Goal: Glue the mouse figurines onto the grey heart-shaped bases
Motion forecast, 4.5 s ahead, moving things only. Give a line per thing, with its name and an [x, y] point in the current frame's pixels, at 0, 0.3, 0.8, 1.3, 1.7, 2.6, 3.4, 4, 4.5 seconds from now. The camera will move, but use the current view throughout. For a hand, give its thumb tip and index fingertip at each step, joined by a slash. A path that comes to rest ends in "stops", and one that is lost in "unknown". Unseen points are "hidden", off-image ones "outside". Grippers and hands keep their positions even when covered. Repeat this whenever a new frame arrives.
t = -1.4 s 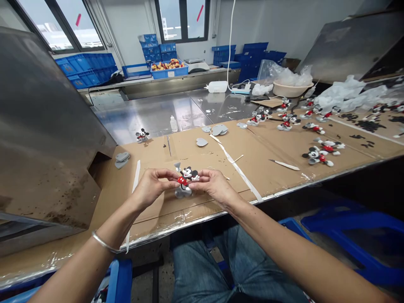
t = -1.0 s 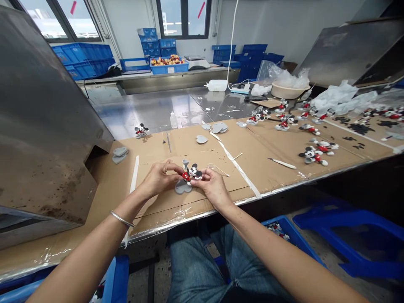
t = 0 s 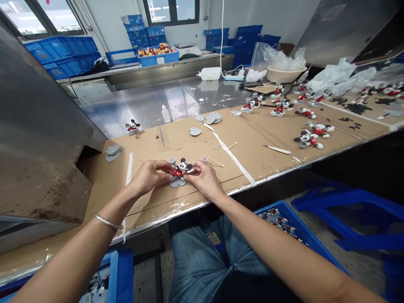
left hand: [175, 176]/[177, 172] [176, 178]/[176, 173] [176, 179]/[176, 174] [174, 180]/[176, 174] [174, 179]/[175, 171] [174, 183]/[177, 178] stops

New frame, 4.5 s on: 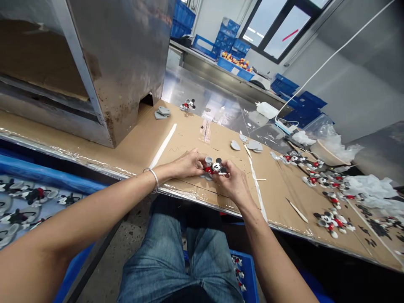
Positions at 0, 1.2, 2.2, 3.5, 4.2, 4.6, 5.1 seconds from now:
left hand: [205, 173]/[209, 169] [203, 171]/[204, 169] [203, 171]/[204, 170] [206, 169]/[206, 171] [205, 169]/[204, 171] [203, 168]/[199, 171] unknown

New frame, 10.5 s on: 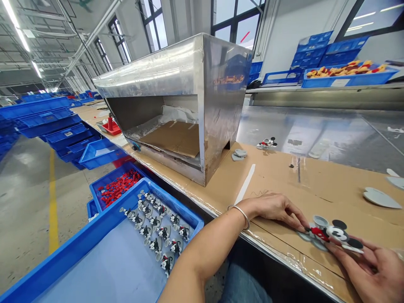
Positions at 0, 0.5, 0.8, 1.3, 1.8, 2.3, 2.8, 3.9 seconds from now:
mouse figurine with red shorts: [327, 234] [332, 234] [326, 232] [322, 230] [322, 230] [322, 229] [348, 262] hidden
grey heart-shaped base: [313, 240] [313, 240] [313, 240] [313, 240] [313, 240] [313, 240] [337, 238] outside
left hand: [307, 230]/[307, 227] [305, 230]/[307, 227] [309, 229]/[309, 230] [313, 229]/[305, 230] [313, 228]/[306, 229] [317, 229]/[304, 230] [316, 244]/[336, 248] unknown

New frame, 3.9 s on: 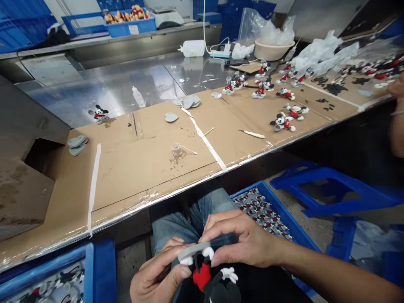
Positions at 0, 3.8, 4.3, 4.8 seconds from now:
mouse figurine with red shorts: [208, 279] hidden hidden [183, 290]
grey heart-shaped base: [194, 250] hidden hidden [173, 263]

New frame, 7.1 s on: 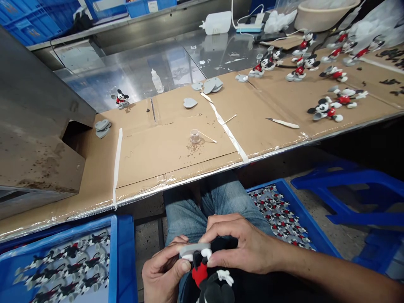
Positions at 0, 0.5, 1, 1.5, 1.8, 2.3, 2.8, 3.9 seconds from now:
mouse figurine with red shorts: [205, 277] [204, 276] [204, 275] [203, 274] [202, 272] [204, 272] [194, 251] [116, 242]
grey heart-shaped base: [194, 248] [194, 247] [194, 246] [194, 245] [193, 244] [193, 244] [186, 229] [120, 264]
left hand: [189, 259]/[183, 247] [189, 259]/[182, 246] [190, 258]/[183, 245] [189, 257]/[183, 245] [188, 256]/[183, 243] [186, 262]/[182, 240] [179, 241]/[179, 231] [102, 258]/[116, 253]
right hand: [207, 269]/[199, 250] [206, 266]/[199, 248] [206, 265]/[198, 247] [205, 263]/[197, 248] [205, 262]/[198, 247] [205, 256]/[199, 245] [196, 236]/[194, 234] [124, 244]/[125, 252]

